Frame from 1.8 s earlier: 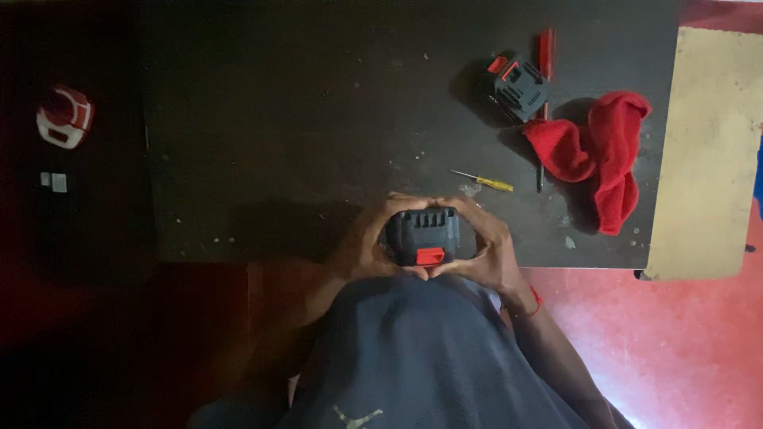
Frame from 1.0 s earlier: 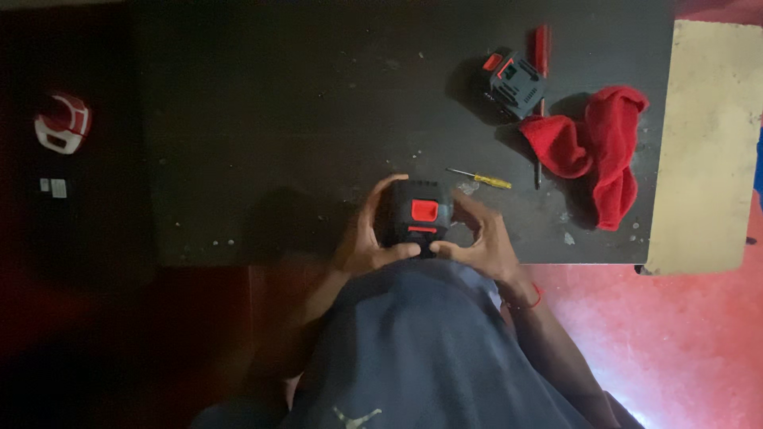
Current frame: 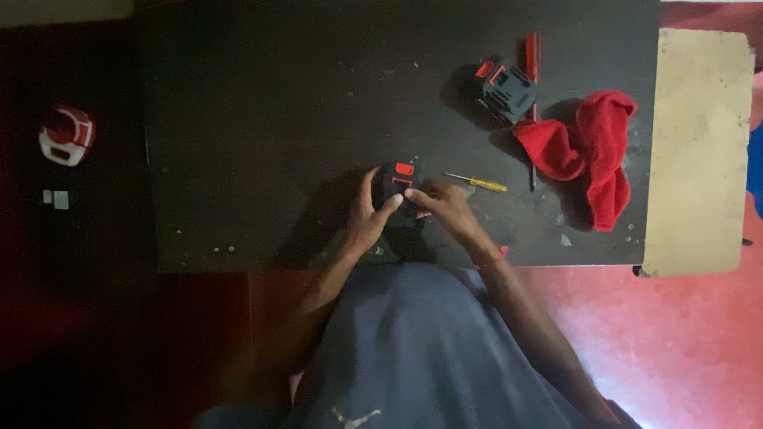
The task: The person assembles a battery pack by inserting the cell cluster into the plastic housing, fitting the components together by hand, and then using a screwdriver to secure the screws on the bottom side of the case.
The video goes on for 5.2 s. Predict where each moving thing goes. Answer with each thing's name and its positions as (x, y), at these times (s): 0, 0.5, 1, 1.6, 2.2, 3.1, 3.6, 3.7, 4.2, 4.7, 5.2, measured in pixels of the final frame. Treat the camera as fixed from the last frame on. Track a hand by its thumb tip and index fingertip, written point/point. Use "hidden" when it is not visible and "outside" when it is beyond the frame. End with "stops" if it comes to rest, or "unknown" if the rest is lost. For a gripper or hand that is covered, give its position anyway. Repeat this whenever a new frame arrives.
black battery housing with cells: (398, 194) (390, 192) (388, 196) (388, 196) (388, 196) (388, 196) (395, 190) (395, 191) (412, 200) (421, 217) (426, 242)
black battery cover with red latch: (402, 187) (392, 185) (393, 189) (395, 185) (397, 185) (391, 190) (398, 186) (397, 188) (407, 183) (411, 199) (410, 221)
left hand: (402, 197)/(379, 167) (382, 192)/(365, 167) (382, 203)/(370, 178) (381, 169)/(379, 139) (381, 198)/(376, 179) (377, 205)/(364, 185) (383, 178)/(386, 183) (382, 173)/(385, 177) (382, 155)/(404, 170) (389, 206)/(347, 144) (418, 277)/(410, 205)
right hand: (410, 193)/(412, 193) (399, 187)/(417, 181) (410, 197)/(416, 189) (416, 178)/(413, 161) (414, 209)/(412, 197) (404, 213)/(414, 193) (415, 177)/(410, 189) (414, 179)/(407, 190) (430, 160)/(404, 171) (431, 171)/(404, 195) (433, 186)/(397, 217)

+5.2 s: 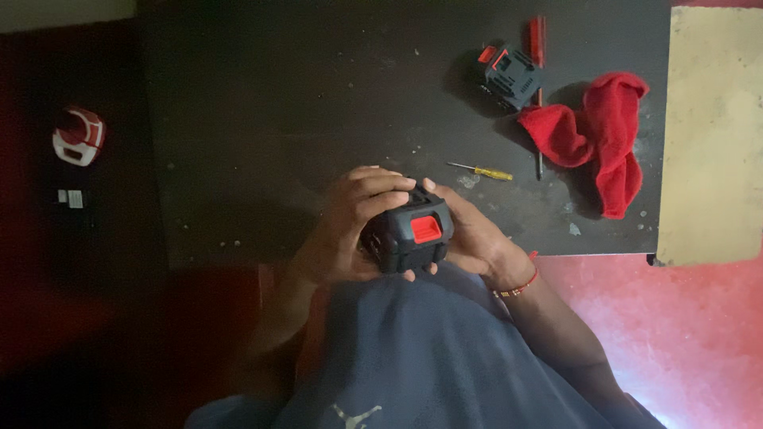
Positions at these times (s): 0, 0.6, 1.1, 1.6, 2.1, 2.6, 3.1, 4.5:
black battery housing with cells: (403, 242) (361, 244) (368, 253) (373, 255) (357, 260) (369, 253) (377, 273) (388, 265)
black battery cover with red latch: (410, 218) (369, 215) (383, 221) (408, 219) (405, 221) (411, 218) (418, 238) (418, 269)
left hand: (418, 275)/(407, 202) (362, 275)/(357, 188) (336, 255)/(385, 187) (349, 236)/(411, 170) (346, 226)/(409, 187) (349, 219)/(408, 184) (433, 292)/(406, 221) (396, 211)/(426, 218)
right hand: (434, 182)/(398, 214) (433, 221)/(440, 208) (396, 297)/(430, 214) (423, 246)/(433, 218) (435, 245)/(427, 219) (428, 252)/(435, 218) (406, 277)/(424, 210) (444, 276)/(387, 255)

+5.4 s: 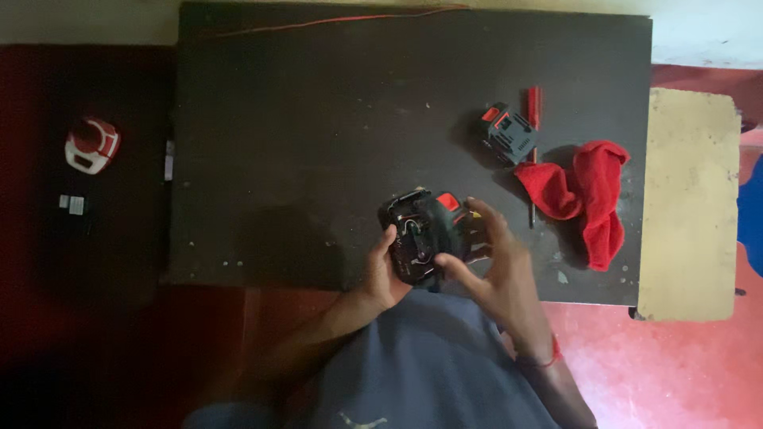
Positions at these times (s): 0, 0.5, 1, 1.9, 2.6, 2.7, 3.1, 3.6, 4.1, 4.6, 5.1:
black battery housing with cells: (411, 238) (410, 241) (405, 240) (407, 239) (408, 246) (406, 245) (419, 256) (418, 257) (419, 259) (417, 262) (412, 260)
black battery cover with red latch: (451, 236) (430, 232) (426, 235) (427, 231) (429, 238) (429, 237) (481, 254) (483, 254) (454, 253) (437, 251) (434, 251)
left hand: (389, 223)/(423, 210) (389, 228)/(426, 215) (390, 232)/(410, 198) (387, 225)/(425, 216) (395, 241)/(414, 199) (398, 245)/(416, 198) (388, 246)/(429, 213) (386, 245)/(428, 220) (401, 252)/(430, 211) (402, 260)/(426, 210) (402, 258)/(420, 206)
right hand: (436, 261)/(468, 202) (409, 265)/(455, 197) (416, 267)/(452, 199) (417, 258)/(454, 202) (418, 271)/(453, 211) (422, 272)/(461, 212) (517, 254)/(485, 226) (523, 251)/(479, 229) (449, 286)/(492, 224) (427, 281)/(468, 227) (426, 279)/(459, 224)

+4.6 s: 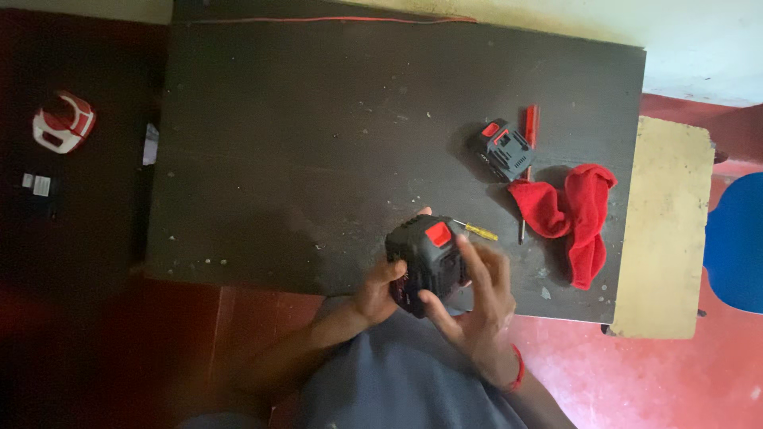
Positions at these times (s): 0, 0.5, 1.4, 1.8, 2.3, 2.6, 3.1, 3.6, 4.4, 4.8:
black battery housing with cells: (414, 268) (408, 266) (412, 263) (416, 251) (429, 277) (427, 281) (427, 284) (427, 290) (416, 258) (410, 256)
black battery cover with red latch: (436, 259) (433, 259) (431, 256) (430, 249) (434, 286) (429, 291) (428, 293) (427, 299) (392, 247) (386, 250)
left hand: (400, 266)/(423, 216) (400, 264)/(417, 212) (398, 257)/(422, 215) (414, 279)/(427, 226) (428, 318)/(428, 243) (418, 320)/(429, 252) (415, 345)/(424, 256) (413, 346)/(425, 258) (349, 214)/(403, 221) (358, 193)/(412, 216)
right hand: (424, 288)/(470, 236) (423, 286)/(460, 232) (413, 292)/(455, 231) (413, 280)/(460, 241) (457, 315)/(467, 237) (446, 329)/(453, 250) (439, 328)/(451, 254) (428, 331)/(443, 260) (395, 300)/(439, 234) (408, 313)/(438, 240)

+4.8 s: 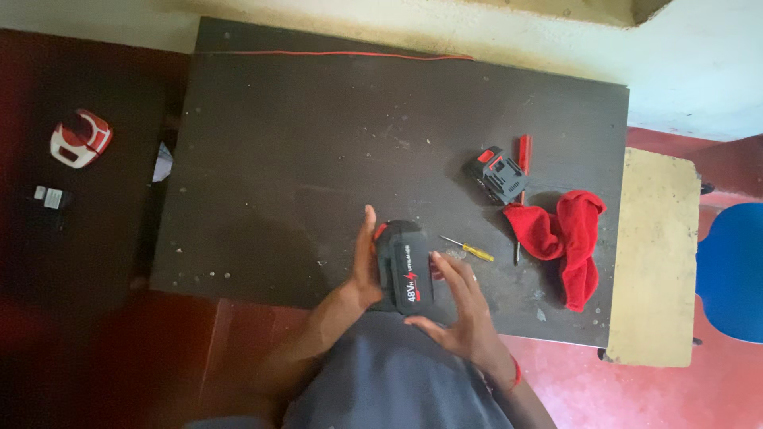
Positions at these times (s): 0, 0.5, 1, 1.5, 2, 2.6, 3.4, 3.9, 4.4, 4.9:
black battery housing with cells: (409, 268) (414, 283) (429, 282) (431, 288) (434, 296) (442, 293) (446, 296) (441, 296) (432, 298) (437, 306)
black battery cover with red latch: (386, 262) (403, 259) (426, 257) (429, 262) (433, 269) (440, 266) (452, 267) (456, 270) (446, 278) (441, 285)
left hand: (361, 208)/(412, 230) (417, 201)/(439, 248) (432, 231)/(448, 255) (429, 242)/(437, 265) (433, 251)/(444, 273) (439, 244)/(458, 269) (431, 316)/(439, 257) (429, 323)/(442, 266) (424, 318)/(429, 255) (418, 325)/(424, 260)
right hand: (407, 323)/(436, 252) (431, 301)/(416, 254) (437, 301)/(459, 251) (432, 318)/(465, 249) (439, 326)/(464, 263) (451, 327)/(469, 255) (447, 328)/(476, 259) (431, 316)/(458, 271) (453, 332)/(476, 259) (441, 324)/(458, 260)

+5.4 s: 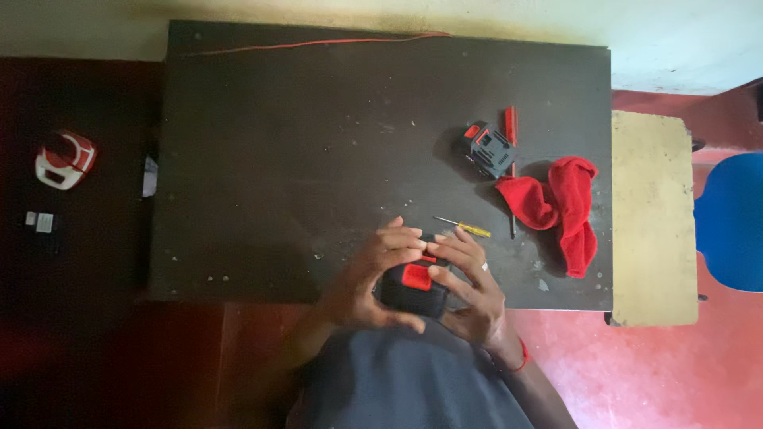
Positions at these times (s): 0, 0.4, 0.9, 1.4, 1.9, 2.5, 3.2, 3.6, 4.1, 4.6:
black battery housing with cells: (415, 290) (417, 293) (387, 278) (389, 283) (420, 290) (425, 263) (356, 288) (317, 276) (305, 249) (299, 237)
black battery cover with red latch: (417, 274) (400, 264) (384, 244) (378, 248) (426, 269) (424, 238) (340, 259) (307, 245) (291, 224) (285, 212)
left hand: (419, 334)/(412, 255) (379, 321)/(402, 245) (321, 295)/(364, 222) (314, 298)/(361, 222) (427, 341)/(425, 236) (450, 283)/(423, 227) (355, 282)/(347, 259) (304, 264)/(320, 249) (290, 230)/(308, 231) (292, 220)/(298, 220)
right hand: (418, 309)/(432, 266) (402, 332)/(453, 250) (398, 311)/(432, 262) (395, 300)/(430, 258) (411, 288)/(436, 243) (424, 294)/(430, 246) (406, 262)/(403, 250) (380, 187)/(378, 179) (366, 176)/(358, 169) (365, 192)/(362, 191)

